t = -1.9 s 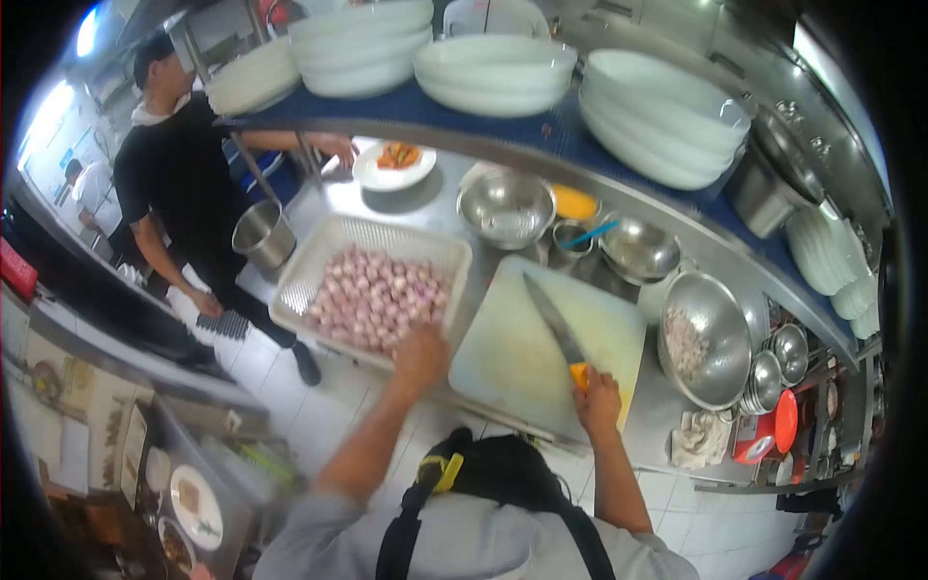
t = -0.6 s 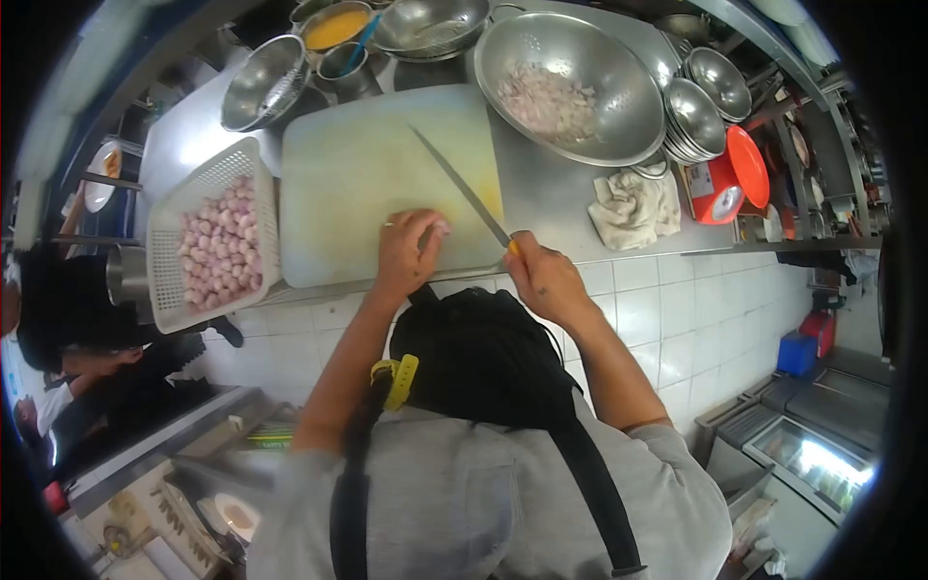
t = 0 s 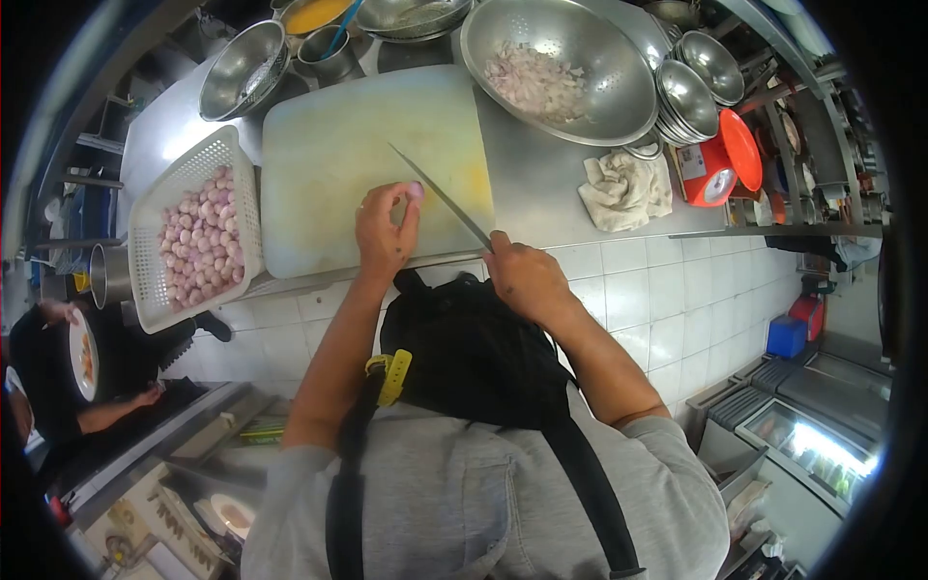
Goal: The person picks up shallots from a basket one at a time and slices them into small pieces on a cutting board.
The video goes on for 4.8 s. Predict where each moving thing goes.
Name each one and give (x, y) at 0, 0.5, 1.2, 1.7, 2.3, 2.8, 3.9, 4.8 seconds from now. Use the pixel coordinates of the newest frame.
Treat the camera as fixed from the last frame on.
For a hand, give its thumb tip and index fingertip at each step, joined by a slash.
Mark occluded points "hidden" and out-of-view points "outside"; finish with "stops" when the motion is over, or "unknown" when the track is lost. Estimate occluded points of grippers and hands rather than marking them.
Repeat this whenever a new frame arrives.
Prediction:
kitchen knife with yellow handle: (447, 202) (449, 231) (435, 225) (436, 224) (440, 203) (451, 223) (433, 212) (441, 218)
peeled pink shallot: (413, 191) (404, 209) (393, 202) (390, 207) (398, 195) stops
left hand: (411, 203)/(410, 189) (399, 216)/(400, 206) (389, 211)/(388, 201) (390, 210)/(390, 200) (399, 203)/(398, 196) (394, 206)/(398, 198) stops
right hand: (490, 257)/(502, 253) (488, 273)/(499, 265) (496, 288)/(512, 280) (491, 280)/(505, 272) (485, 249)/(496, 243) (514, 276)/(511, 262) (497, 261)/(494, 249) (498, 259)/(493, 247)

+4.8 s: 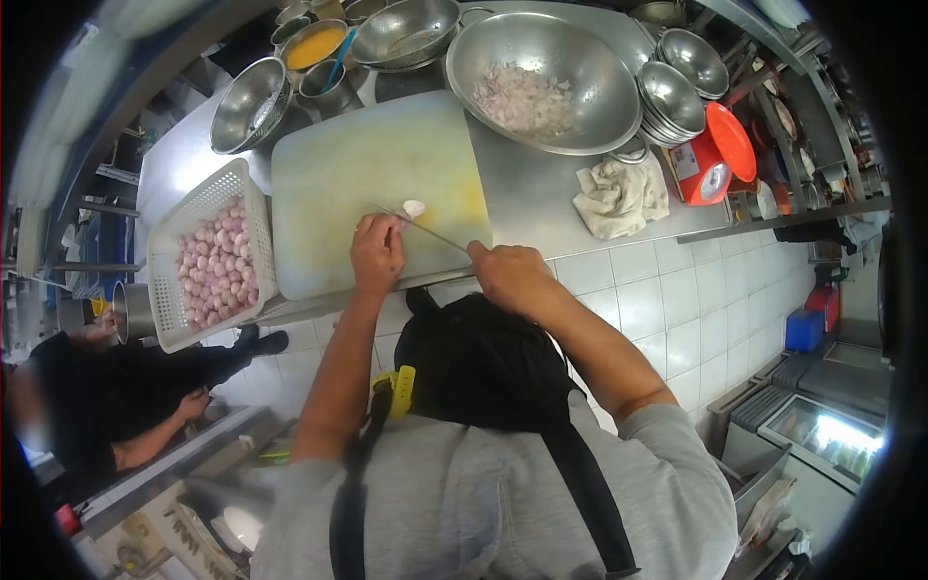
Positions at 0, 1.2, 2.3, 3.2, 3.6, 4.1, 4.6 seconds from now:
kitchen knife with yellow handle: (438, 236) (419, 230) (431, 234) (428, 231) (443, 238) (428, 231) (423, 231)

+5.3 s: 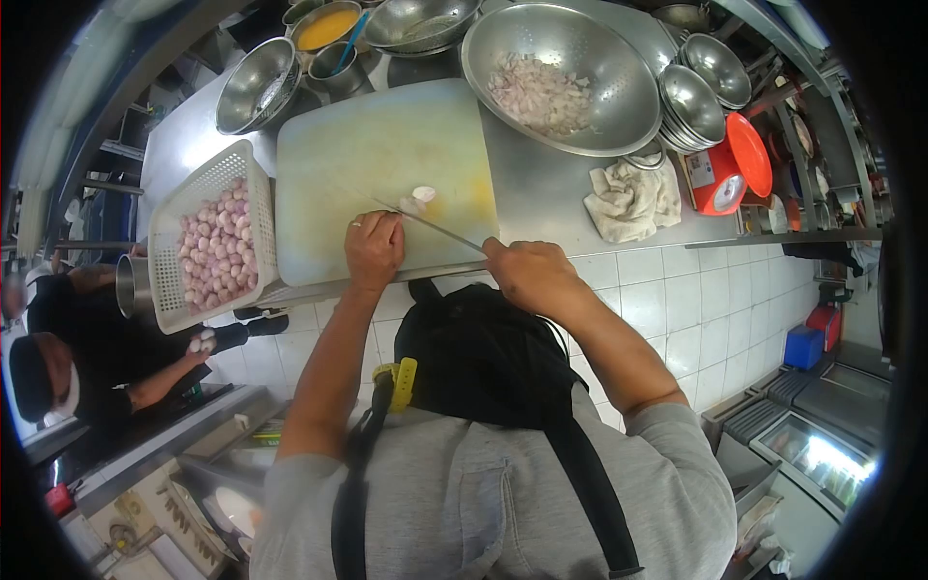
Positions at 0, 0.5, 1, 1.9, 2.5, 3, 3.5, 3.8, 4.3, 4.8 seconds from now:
kitchen knife with yellow handle: (438, 228) (437, 228) (444, 182) (429, 211) (433, 213) (447, 230) (434, 224) (435, 223) (423, 218) (425, 222)
peeled pink shallot: (405, 209) (405, 209) (424, 195) (395, 215) (387, 216) (402, 210) stops
left hand: (397, 220)/(398, 218) (397, 222)/(398, 218) (416, 197)/(417, 189) (395, 224)/(396, 210) (386, 222)/(390, 209) (398, 209)/(401, 205) (395, 211)/(398, 208) stops
right hand: (495, 268)/(501, 259) (507, 269)/(503, 257) (494, 236)/(503, 228) (477, 258)/(487, 251) (479, 258)/(490, 253) (498, 275)/(495, 260) (476, 262)/(483, 253) (487, 267)/(483, 254) (475, 260)/(483, 251) (486, 267)/(483, 254)

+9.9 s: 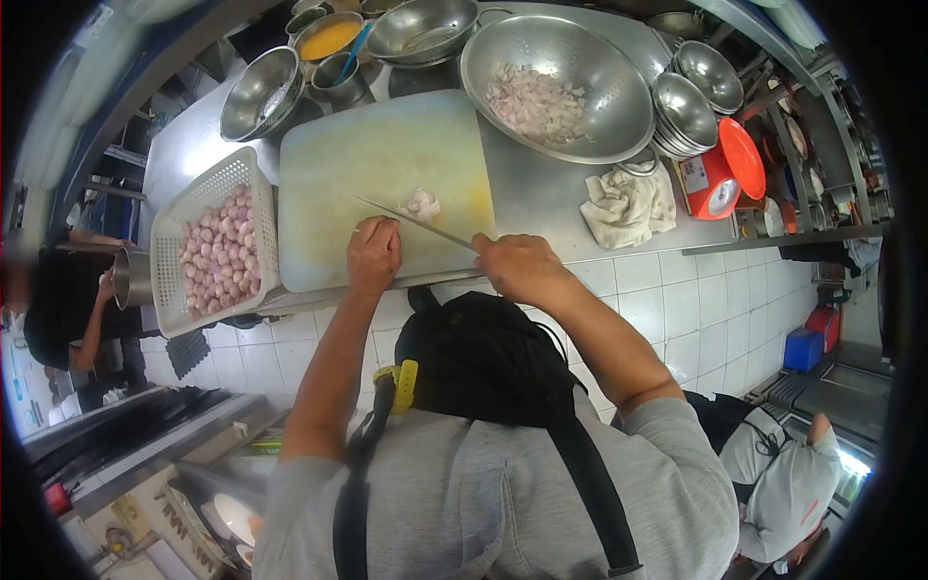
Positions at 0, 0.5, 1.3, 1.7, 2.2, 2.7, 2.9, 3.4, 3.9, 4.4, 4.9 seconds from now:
kitchen knife with yellow handle: (425, 226) (429, 232) (424, 222) (420, 227) (419, 225) (418, 226) (415, 227) (412, 237) (412, 237) (408, 236) (422, 231)
peeled pink shallot: hidden hidden hidden (247, 260) (342, 225) (388, 216) (378, 222) (373, 224) (373, 224) (369, 222) (382, 216)
left hand: (393, 226)/(395, 223) (393, 226)/(394, 224) (249, 269)/(255, 255) (256, 261)/(255, 255) (345, 225)/(344, 216) (390, 223)/(386, 212) (378, 222)/(377, 215) (371, 226)/(370, 222) (371, 226)/(371, 222) (369, 226)/(370, 221) (381, 218)/(381, 211)
right hand: (484, 265)/(486, 253) (491, 269)/(495, 259) (475, 257)/(484, 250) (472, 264)/(482, 254) (471, 267)/(481, 258) (469, 270)/(480, 262) (469, 270)/(478, 260) (464, 278)/(477, 269) (470, 280)/(479, 270) (472, 276)/(471, 266) (477, 270)/(486, 262)

